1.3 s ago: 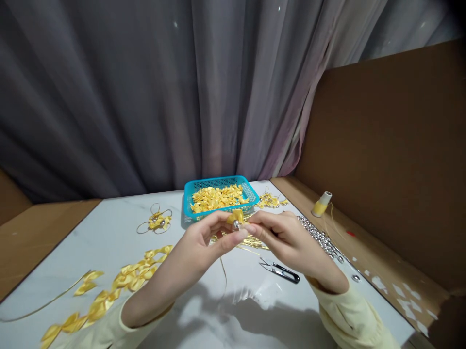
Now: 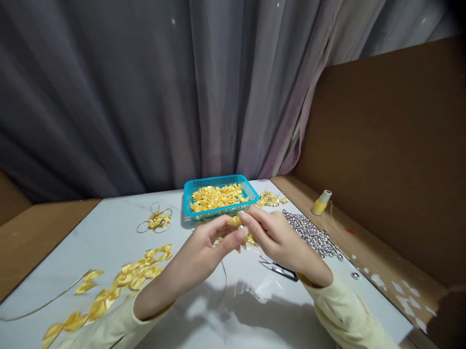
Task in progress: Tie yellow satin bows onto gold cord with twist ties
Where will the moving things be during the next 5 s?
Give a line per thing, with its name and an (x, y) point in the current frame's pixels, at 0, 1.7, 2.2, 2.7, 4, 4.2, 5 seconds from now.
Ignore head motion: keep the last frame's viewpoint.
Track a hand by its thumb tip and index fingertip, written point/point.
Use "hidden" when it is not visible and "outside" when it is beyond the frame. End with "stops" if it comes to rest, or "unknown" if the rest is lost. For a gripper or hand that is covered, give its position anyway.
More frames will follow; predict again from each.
yellow satin bow with silver bead: (237, 225) (231, 251) (229, 258) (236, 249) (242, 222) stops
left hand: (245, 230)/(247, 239) (226, 249)/(238, 258) (229, 250)/(238, 260) (231, 243)/(239, 252) (243, 230)/(246, 239) (243, 232)/(242, 244) (242, 223)/(245, 240)
right hand: (242, 219)/(250, 236) outside unknown

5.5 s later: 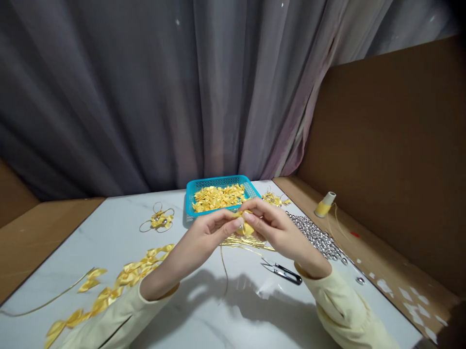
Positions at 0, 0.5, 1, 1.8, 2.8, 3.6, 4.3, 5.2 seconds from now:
yellow satin bow with silver bead: (245, 223) (241, 224) (236, 216) (236, 215) (234, 223) (239, 224) (241, 228) (212, 242)
left hand: (243, 221)/(250, 225) (241, 221)/(241, 241) (237, 214)/(235, 221) (236, 212)/(235, 221) (234, 213)/(233, 224) (238, 218)/(247, 219) (244, 227)/(244, 244) (210, 239)/(208, 252)
right hand: (245, 216)/(240, 219) (250, 211)/(235, 205) (253, 246)/(257, 234) (248, 270)/(264, 279) (261, 225)/(250, 217) (253, 223)/(259, 231) (252, 229)/(259, 237) (250, 278)/(245, 279)

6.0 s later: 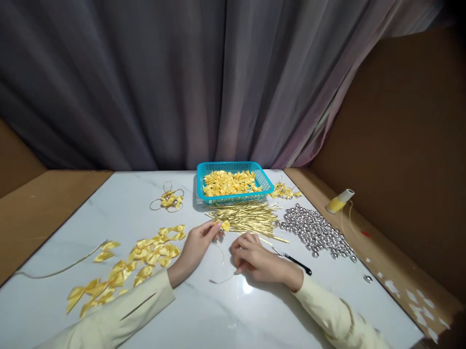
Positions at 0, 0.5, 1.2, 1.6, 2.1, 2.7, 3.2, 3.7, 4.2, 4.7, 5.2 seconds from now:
yellow satin bow with silver bead: (225, 226) (228, 236) (235, 240) (241, 256) (245, 264) (237, 255) (242, 271) (244, 277) stops
short gold cord: (230, 277) (246, 240) (251, 231) (250, 235) hidden hidden hidden hidden hidden hidden hidden
left hand: (222, 224)/(221, 234) (228, 231)/(234, 237) (234, 236)/(231, 250) (241, 252)/(244, 263) (245, 260)/(252, 268) (239, 249)/(243, 264) (246, 265)/(244, 278) (247, 272)/(244, 282) (247, 270)/(243, 282) (247, 267)/(243, 280) (248, 271)/(246, 282)
right hand: (237, 271)/(240, 268) (251, 237)/(249, 239) (251, 243)/(248, 249) (247, 243)/(242, 244) (236, 247)/(239, 248) (245, 252)/(245, 249) (256, 270)/(251, 268) (253, 283)/(250, 282) (257, 274)/(251, 271) (255, 275)/(248, 276) (251, 271)/(249, 276)

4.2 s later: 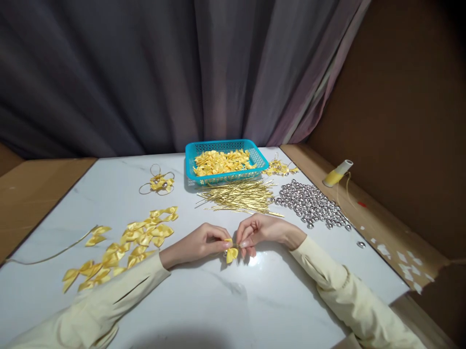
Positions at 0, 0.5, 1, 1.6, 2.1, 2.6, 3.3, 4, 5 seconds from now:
yellow satin bow with silver bead: (231, 251) (231, 249) (233, 251) (233, 251) (234, 250) (233, 251) (236, 251) (225, 231) (222, 226)
left hand: (233, 246)/(230, 257) (233, 243)/(230, 255) (234, 246)/(233, 257) (233, 244)/(231, 255) (230, 248)/(237, 253) (229, 249)/(236, 252) (231, 249)/(239, 254) (225, 226)/(226, 239) (224, 220)/(229, 229)
right hand: (243, 248)/(238, 246) (241, 250)/(236, 251) (237, 247)/(237, 251) (239, 249)/(235, 250) (237, 243)/(236, 247) (240, 241)/(238, 245) (241, 242)/(238, 249) (242, 233)/(230, 226) (239, 228)/(229, 228)

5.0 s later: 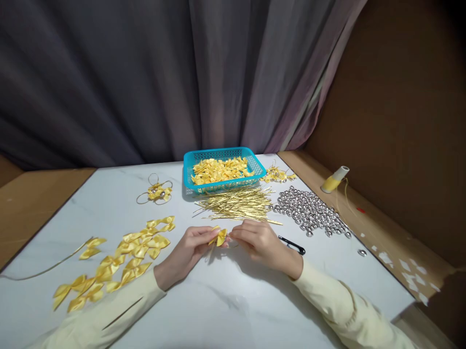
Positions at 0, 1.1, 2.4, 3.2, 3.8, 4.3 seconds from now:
yellow satin bow with silver bead: (220, 238) (247, 205) (255, 210) (253, 219) (252, 224) (252, 231)
short gold cord: (212, 253) (255, 228) (262, 234) (261, 235) (258, 236) hidden
left hand: (222, 231)/(227, 240) (246, 208)/(247, 204) (253, 214)/(254, 215) (251, 220)/(259, 220) (250, 223)/(251, 222) (248, 229)/(245, 226)
right hand: (237, 239)/(227, 239) (250, 212)/(249, 217) (266, 214)/(261, 224) (266, 217)/(262, 225) (255, 227)/(258, 216) (255, 232)/(259, 230)

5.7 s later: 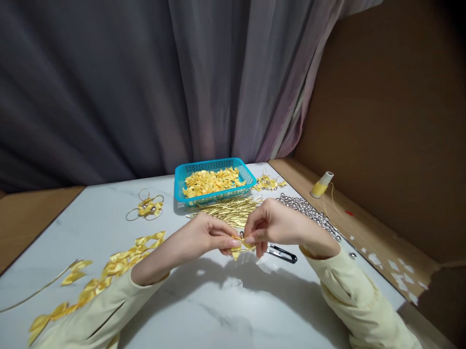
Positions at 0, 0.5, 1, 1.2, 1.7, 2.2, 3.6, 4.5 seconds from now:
yellow satin bow with silver bead: (241, 244) (242, 247) (241, 252) (242, 254) (243, 255) (242, 252) (244, 241) (244, 241)
short gold cord: (247, 253) (246, 260) (243, 266) (243, 268) (242, 264) (245, 262) (248, 254) (247, 253)
left hand: (241, 242)/(244, 248) (243, 249)/(243, 249) (240, 259)/(241, 256) (239, 256)/(243, 259) (238, 252)/(239, 261) (237, 245)/(243, 243) (244, 237)/(240, 253) (243, 236)/(237, 255)
right hand: (247, 244)/(248, 246) (248, 247)/(248, 249) (247, 252)/(251, 254) (247, 255)/(251, 256) (248, 254)/(250, 257) (247, 251)/(250, 253) (248, 239)/(252, 244) (250, 239)/(249, 242)

